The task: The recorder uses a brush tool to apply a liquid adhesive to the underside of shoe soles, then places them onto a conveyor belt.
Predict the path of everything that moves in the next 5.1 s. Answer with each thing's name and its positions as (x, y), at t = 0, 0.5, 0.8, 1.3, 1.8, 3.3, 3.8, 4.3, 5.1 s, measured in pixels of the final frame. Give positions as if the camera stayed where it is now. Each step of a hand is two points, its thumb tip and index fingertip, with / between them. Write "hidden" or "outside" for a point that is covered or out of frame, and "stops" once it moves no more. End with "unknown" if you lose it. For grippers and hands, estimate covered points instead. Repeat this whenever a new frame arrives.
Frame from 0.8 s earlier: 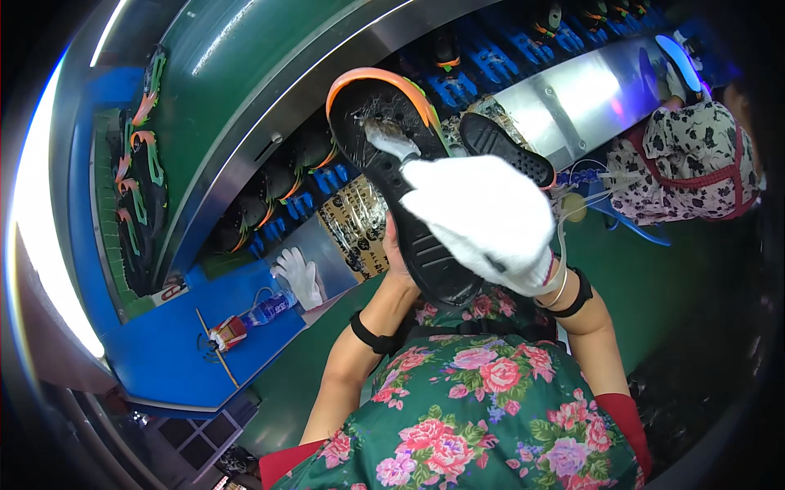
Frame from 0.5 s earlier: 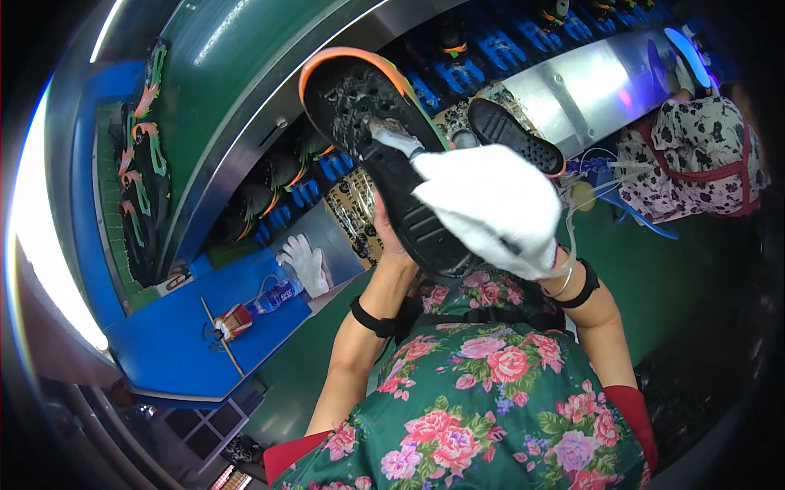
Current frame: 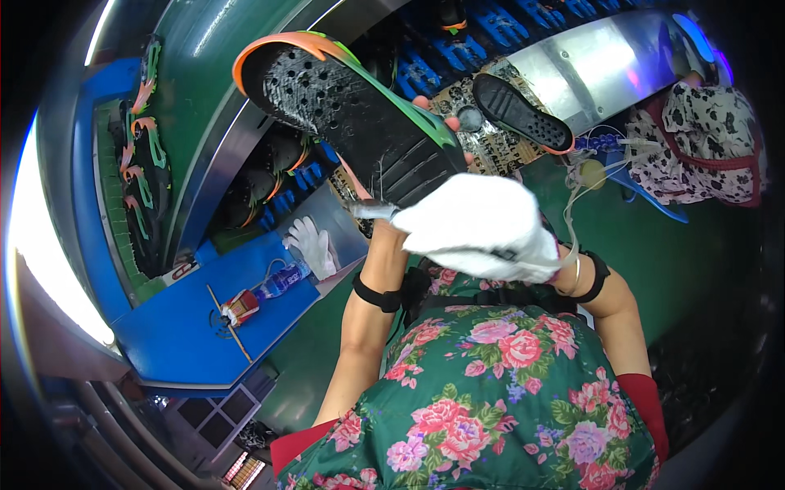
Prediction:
black shoe sole with orange and green rim: (353, 122) (342, 124) (348, 115) (384, 122) (397, 115) (160, 126) (155, 131) stops
glue brush with feed tube: (388, 212) (410, 208) (416, 208) (410, 252) (409, 162) (429, 195) (464, 155) (458, 151) (399, 57)
black shoe sole with orange and green rim: hidden hidden hidden hidden hidden outside outside (295, 98) (428, 155)
left hand: (335, 149)/(416, 100) (308, 152)/(378, 83) (300, 147)/(389, 85) (303, 127)/(418, 95) (337, 125)/(400, 109) (179, 149)/(133, 184) outside (308, 149)/(278, 127) (359, 170)/(427, 116)
right hand: (433, 238)/(412, 227) (440, 250)/(423, 239) (450, 253)/(428, 244) (455, 272)/(429, 269) (453, 180)/(437, 171) (448, 197)/(439, 184) (485, 165)/(474, 141) (496, 157)/(477, 126) (453, 138)/(438, 114)

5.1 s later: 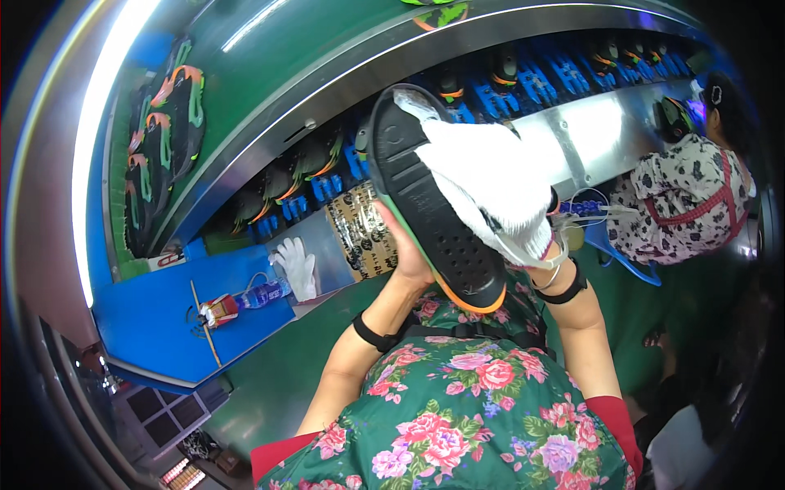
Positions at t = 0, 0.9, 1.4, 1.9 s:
glue brush with feed tube: (429, 116) (387, 187) (409, 180) (397, 229)
black shoe sole with orange and green rim: (429, 202) (404, 175) (391, 192) (383, 177)
left hand: (366, 204)/(434, 168) (372, 195)/(429, 175) (355, 187)/(421, 172) (330, 188)/(422, 183)
right hand: (458, 190)/(451, 169) (421, 229)/(402, 207) (435, 236)/(420, 216) (431, 264)/(414, 247)

